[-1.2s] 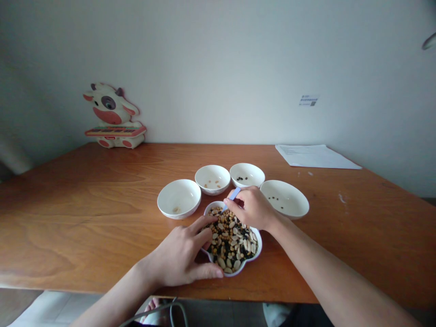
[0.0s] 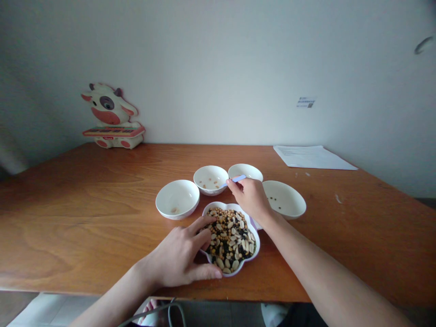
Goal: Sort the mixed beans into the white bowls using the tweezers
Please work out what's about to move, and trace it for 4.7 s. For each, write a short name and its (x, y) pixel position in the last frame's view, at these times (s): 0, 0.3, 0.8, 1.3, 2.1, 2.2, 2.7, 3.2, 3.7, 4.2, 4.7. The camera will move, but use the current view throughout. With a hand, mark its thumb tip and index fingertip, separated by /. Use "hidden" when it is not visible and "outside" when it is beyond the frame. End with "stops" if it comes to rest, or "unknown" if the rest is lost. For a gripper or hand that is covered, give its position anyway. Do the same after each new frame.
lavender plastic tweezers: (235, 180) (232, 192) (227, 200) (233, 198) (225, 210) stops
right hand: (228, 181)/(235, 194) (226, 193)/(233, 207) (221, 202)/(225, 213) (226, 199)/(235, 213) (218, 214)/(226, 226) (218, 215)/(226, 226) (215, 216)/(225, 226) (216, 215)/(230, 225) stops

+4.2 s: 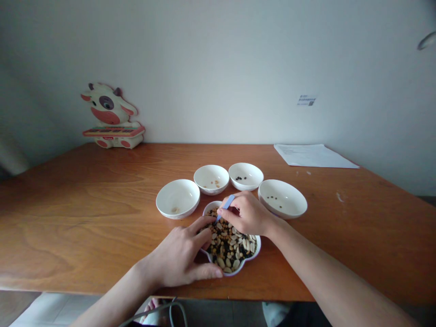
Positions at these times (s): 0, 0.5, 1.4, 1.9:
lavender plastic tweezers: (225, 207) (225, 208) (227, 206) (233, 197)
right hand: (219, 211)/(229, 221) (218, 213)/(231, 223) (220, 210)/(229, 222) (226, 199)/(233, 212)

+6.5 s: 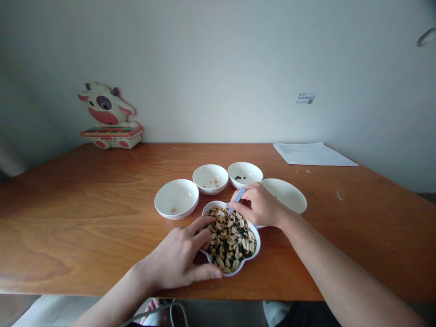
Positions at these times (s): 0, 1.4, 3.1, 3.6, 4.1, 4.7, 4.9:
lavender plastic tweezers: (236, 201) (244, 188) hidden (244, 186) (261, 168) (258, 170) (244, 189)
right hand: (230, 203)/(237, 214) (237, 189)/(246, 202) unknown

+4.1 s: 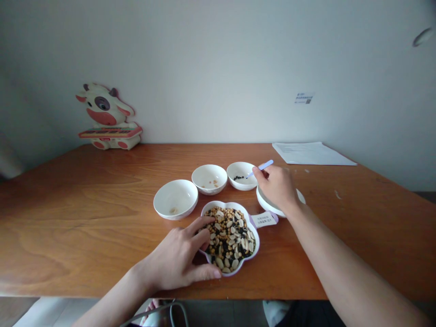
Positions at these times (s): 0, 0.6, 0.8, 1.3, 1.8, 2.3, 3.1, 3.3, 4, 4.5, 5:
lavender plastic tweezers: (260, 168) (256, 170) (243, 189) (241, 197) (240, 199) (240, 200) (239, 201) (239, 201) (239, 201) (239, 199) (241, 191)
right hand: (254, 168)/(260, 181) (249, 172)/(257, 186) (237, 192)/(243, 202) (236, 201)/(251, 209) (235, 203)/(246, 213) (234, 206)/(247, 215) (233, 207)/(246, 215) (233, 208)/(244, 216) (232, 207)/(246, 215) (234, 205)/(247, 213) (236, 191)/(248, 203)

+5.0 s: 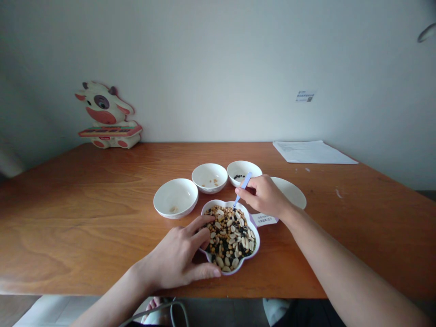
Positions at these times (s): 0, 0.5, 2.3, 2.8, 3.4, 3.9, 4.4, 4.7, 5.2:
lavender plastic tweezers: (242, 190) (258, 170) hidden hidden (238, 198) (261, 167) (260, 169) (255, 171) (233, 202)
right hand: (236, 190)/(248, 202) (251, 170)/(260, 186) unknown

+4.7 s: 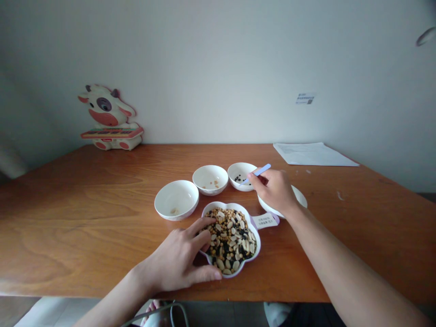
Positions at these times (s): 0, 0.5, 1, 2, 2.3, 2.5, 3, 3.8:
lavender plastic tweezers: (256, 174) (234, 204) (232, 208) (231, 207) (237, 199) (245, 188) (262, 169) (227, 211)
right hand: (248, 175)/(255, 189) (227, 209)/(232, 220) (224, 213)/(228, 222) (224, 212)/(229, 222) (230, 202)/(235, 212) (238, 190)/(244, 201) (256, 170)/(261, 183) (221, 216)/(228, 226)

